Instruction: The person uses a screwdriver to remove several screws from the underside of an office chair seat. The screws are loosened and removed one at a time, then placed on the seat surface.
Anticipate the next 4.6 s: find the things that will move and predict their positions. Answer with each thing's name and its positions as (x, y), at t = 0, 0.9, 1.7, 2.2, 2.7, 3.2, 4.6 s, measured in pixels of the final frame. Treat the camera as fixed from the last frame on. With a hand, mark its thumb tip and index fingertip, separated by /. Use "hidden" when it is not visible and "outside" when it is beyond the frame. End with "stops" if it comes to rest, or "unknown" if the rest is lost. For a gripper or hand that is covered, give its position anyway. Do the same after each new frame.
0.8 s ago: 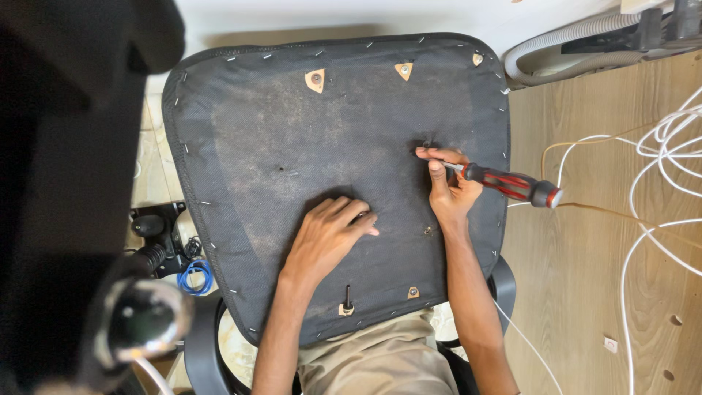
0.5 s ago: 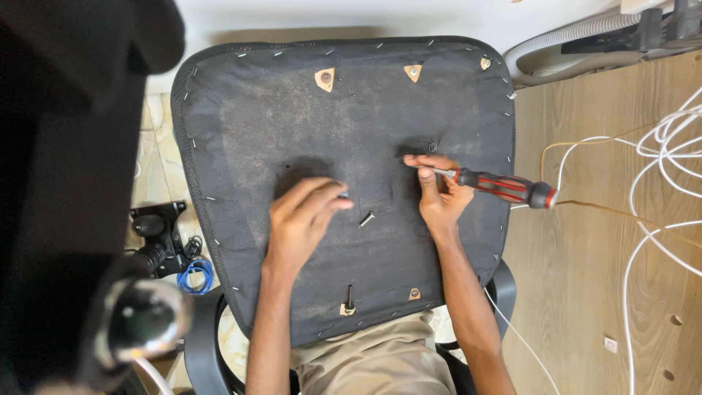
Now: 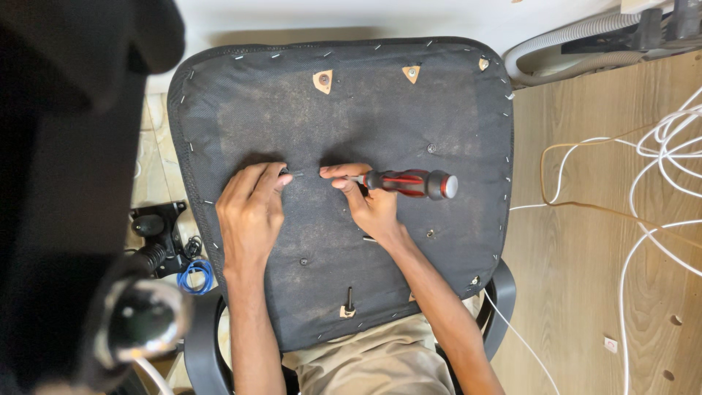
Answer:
red and black screwdriver: (401, 182) (353, 196) (314, 207) (327, 193) (273, 221) (289, 218) (333, 220)
left hand: (284, 179)/(281, 165) (276, 179)/(284, 157) (285, 176)/(285, 167) (295, 179)/(295, 167) (292, 190)/(289, 169) (298, 182)/(292, 166) (289, 179)/(298, 166)
right hand: (338, 179)/(336, 176) (302, 184)/(296, 176) (299, 188)/(296, 174) (303, 179)/(294, 170) (296, 177)/(287, 174) (299, 177)/(296, 172) (303, 183)/(299, 178)

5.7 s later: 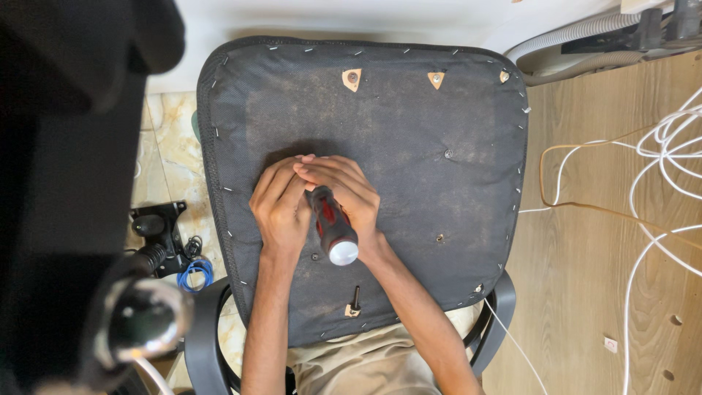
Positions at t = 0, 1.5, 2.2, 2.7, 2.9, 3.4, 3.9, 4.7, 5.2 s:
red and black screwdriver: (330, 219) (313, 221) (357, 209) (343, 205) (340, 205) (327, 207) (324, 198) (317, 211) (310, 216)
right hand: (307, 190)/(303, 176) (307, 179)/(312, 173) (314, 175)/(322, 173) (314, 182)/(316, 171) (314, 181)/(312, 171) (309, 186)/(314, 173) (306, 185)/(307, 166) (316, 179)/(308, 170) (313, 179)/(312, 171)

